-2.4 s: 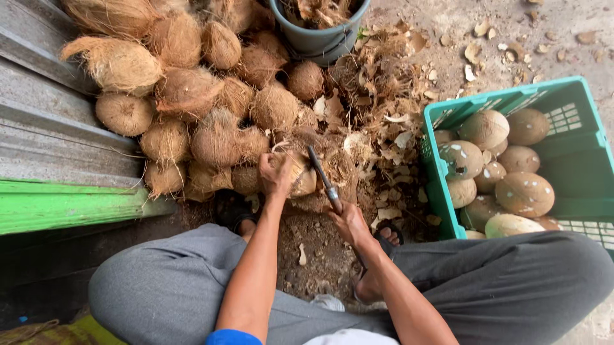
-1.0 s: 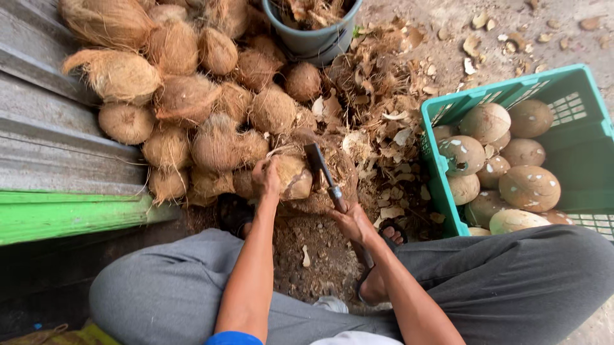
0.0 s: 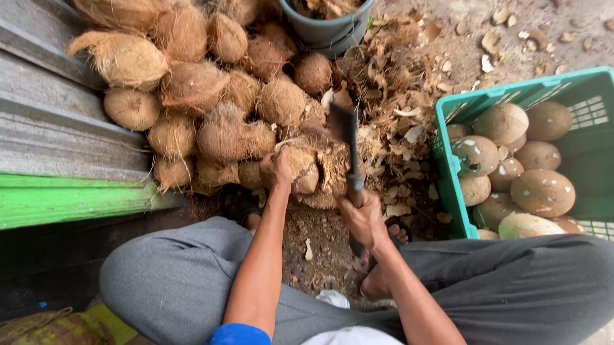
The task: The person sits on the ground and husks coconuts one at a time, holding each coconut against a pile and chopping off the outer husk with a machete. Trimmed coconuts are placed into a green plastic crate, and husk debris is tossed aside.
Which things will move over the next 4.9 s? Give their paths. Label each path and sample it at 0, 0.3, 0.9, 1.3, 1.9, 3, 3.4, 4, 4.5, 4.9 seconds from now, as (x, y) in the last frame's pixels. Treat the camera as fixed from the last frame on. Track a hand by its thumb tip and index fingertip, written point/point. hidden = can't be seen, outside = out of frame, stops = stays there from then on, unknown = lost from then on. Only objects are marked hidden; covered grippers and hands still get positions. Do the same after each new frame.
machete with wooden handle: (355, 178) (341, 185) (333, 188) (348, 187) (338, 190) (340, 186) (353, 175) (347, 184) (346, 191) (338, 187)
left hand: (284, 148)/(283, 160) (282, 147)/(282, 162) (281, 150)/(282, 161) (299, 143)/(292, 151) (287, 141)/(281, 155) (286, 146)/(285, 159) (300, 147)/(288, 155) (300, 147)/(282, 148) (296, 148)/(284, 150) (294, 153)/(281, 154)
right hand: (340, 200)/(342, 211) (332, 203)/(340, 213) (332, 208)/(332, 214) (341, 202)/(350, 214) (333, 207)/(338, 212) (336, 207)/(341, 207) (344, 196)/(346, 203) (342, 203)/(347, 211) (335, 200)/(346, 193) (332, 209)/(340, 214)

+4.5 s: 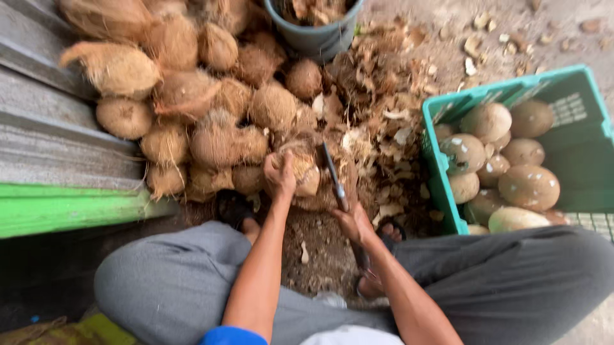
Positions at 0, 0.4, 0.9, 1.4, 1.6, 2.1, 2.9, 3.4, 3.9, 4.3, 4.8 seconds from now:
machete with wooden handle: (340, 191) (332, 187) (347, 179) (337, 183) (342, 175) (334, 190) (333, 187) (341, 187) (336, 189) (345, 178) (340, 182)
left hand: (289, 150)/(277, 152) (287, 155)/(274, 157) (284, 147)/(280, 153) (287, 149)/(281, 155) (286, 148)/(280, 154) (286, 151)/(283, 156) (289, 153)/(276, 158) (285, 152)/(279, 154) (284, 155)/(279, 159) (284, 148)/(277, 157) (270, 152)/(268, 165)
right hand: (330, 200)/(340, 193) (327, 208)/(335, 213) (332, 194)/(340, 208) (335, 202)/(338, 208) (336, 194)/(335, 193) (329, 207)/(334, 213) (328, 207)/(337, 212) (331, 200)/(335, 210) (336, 206)/(333, 208) (337, 196)/(343, 206) (338, 202)/(340, 203)

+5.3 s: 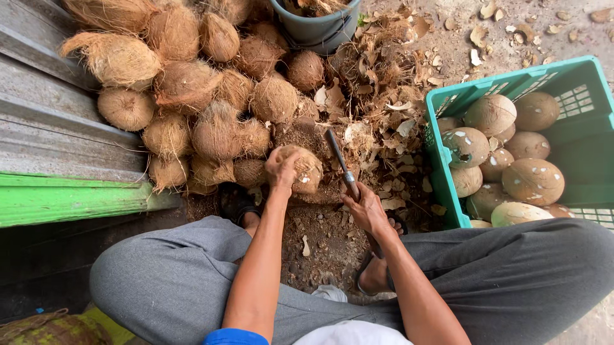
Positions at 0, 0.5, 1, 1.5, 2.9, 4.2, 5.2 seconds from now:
machete with wooden handle: (348, 176) (346, 177) (332, 188) (345, 178) (348, 174) (346, 176) (334, 185)
left hand: (301, 150)/(286, 144) (287, 141)/(283, 148) (286, 143)/(281, 147) (293, 140)/(285, 147) (286, 143)/(290, 150) (276, 144)/(283, 158) (285, 144)/(284, 146)
right hand: (341, 195)/(350, 199) (333, 193)/(340, 203) (326, 202)/(330, 212) (340, 194)/(338, 195) (337, 194)/(345, 208) (337, 192)/(344, 199) (328, 198)/(333, 208)

